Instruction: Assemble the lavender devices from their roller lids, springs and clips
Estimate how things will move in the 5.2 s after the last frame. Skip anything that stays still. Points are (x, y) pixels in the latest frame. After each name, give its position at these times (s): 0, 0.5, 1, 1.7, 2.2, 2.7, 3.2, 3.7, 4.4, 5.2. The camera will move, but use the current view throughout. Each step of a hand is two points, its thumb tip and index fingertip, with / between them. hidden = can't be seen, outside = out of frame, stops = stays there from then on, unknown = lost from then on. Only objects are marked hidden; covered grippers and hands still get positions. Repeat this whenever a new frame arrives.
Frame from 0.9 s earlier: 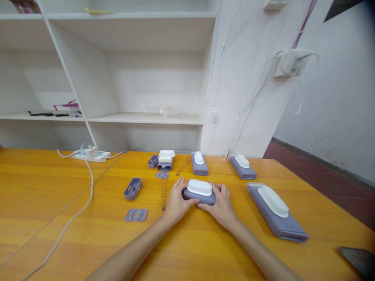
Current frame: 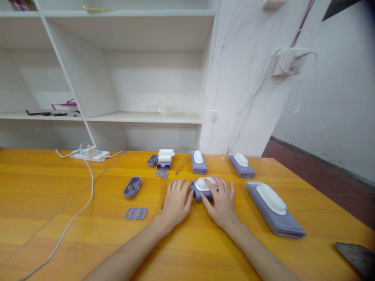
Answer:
long metal coil spring: (163, 194) (190, 199) (219, 205) (219, 210) (226, 198) (223, 191) (220, 203) (221, 198) stops
flat lavender clip plate: (136, 213) (136, 213) (136, 213) (147, 218) (191, 197) (192, 199) (191, 195) (191, 193) (196, 194) (198, 193)
left hand: (191, 192)/(192, 184) (170, 187)/(173, 173) (191, 195)/(194, 186) (152, 219)/(155, 210) (197, 189)/(192, 194) (193, 186)/(193, 195) (196, 189)/(195, 192) (197, 190)/(194, 191) (202, 200)/(201, 192) (198, 194)/(198, 199)
right hand: (206, 195)/(205, 180) (207, 194)/(203, 179) (210, 193)/(207, 187) (205, 198)/(202, 190) (209, 191)/(207, 188) (210, 187)/(207, 190) (202, 197)/(202, 190) stops

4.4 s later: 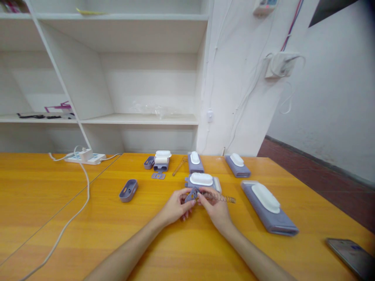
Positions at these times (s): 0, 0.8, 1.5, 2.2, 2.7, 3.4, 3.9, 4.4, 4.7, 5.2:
long metal coil spring: (215, 197) (214, 196) (213, 194) (211, 196) (212, 195) (212, 194) (212, 193) (212, 193) (212, 193) (209, 204)
left hand: (197, 201)/(197, 193) (194, 196)/(194, 200) (194, 198)/(194, 202) (193, 195)/(193, 202) (193, 197)/(194, 202) (193, 198)/(194, 203) (193, 198)/(195, 202) (193, 198)/(195, 202) (194, 198)/(195, 203) (194, 198)/(192, 204)
right hand: (200, 195)/(200, 190) (199, 197)/(200, 191) (199, 197)/(200, 192) (198, 198)/(199, 192) (199, 198)/(200, 192) (198, 197)/(200, 193) (198, 197)/(200, 194) (198, 197)/(200, 194) (198, 197)/(199, 194) (197, 202)/(196, 191)

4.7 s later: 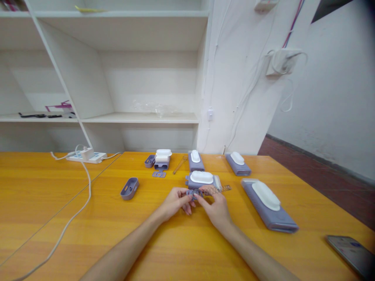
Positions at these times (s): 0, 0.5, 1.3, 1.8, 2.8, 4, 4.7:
long metal coil spring: (212, 190) (210, 202) (208, 198) (208, 199) (205, 196) (207, 192) (208, 198)
left hand: (195, 196)/(195, 200) (195, 195)/(193, 202) (194, 199)/(196, 193) (194, 196)/(195, 192) (195, 195)/(194, 191) (194, 195)/(194, 190) (194, 195)/(193, 188)

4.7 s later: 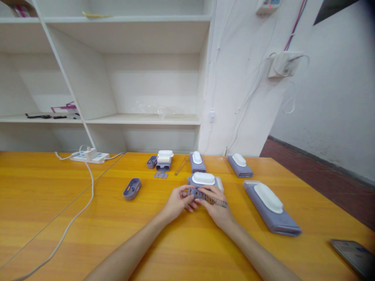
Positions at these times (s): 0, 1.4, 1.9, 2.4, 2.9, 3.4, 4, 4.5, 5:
long metal coil spring: (210, 199) (210, 203) (212, 201) (212, 202) (213, 199) (212, 198) (211, 196) (209, 196) (208, 189)
left hand: (196, 196)/(195, 189) (195, 200)/(196, 194) (198, 196)/(195, 197) (198, 197)/(197, 196) (198, 196)/(194, 197) (198, 197)/(195, 192) (199, 197)/(196, 193) (197, 196)/(198, 190) (197, 196)/(196, 185)

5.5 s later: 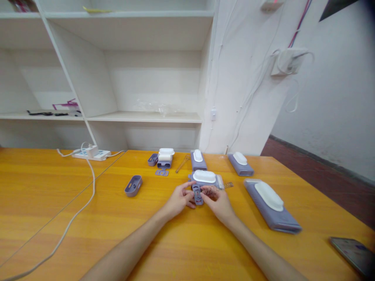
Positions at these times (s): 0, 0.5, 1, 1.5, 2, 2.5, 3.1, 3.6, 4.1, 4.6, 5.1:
long metal coil spring: (216, 189) (215, 190) (215, 190) (215, 191) (212, 193) (197, 183) (201, 181) (197, 182) stops
right hand: (201, 194)/(200, 191) (200, 195)/(200, 191) (200, 196)/(200, 191) (199, 197)/(199, 192) (199, 200)/(199, 192) (199, 199)/(199, 188) (201, 192)/(202, 197) stops

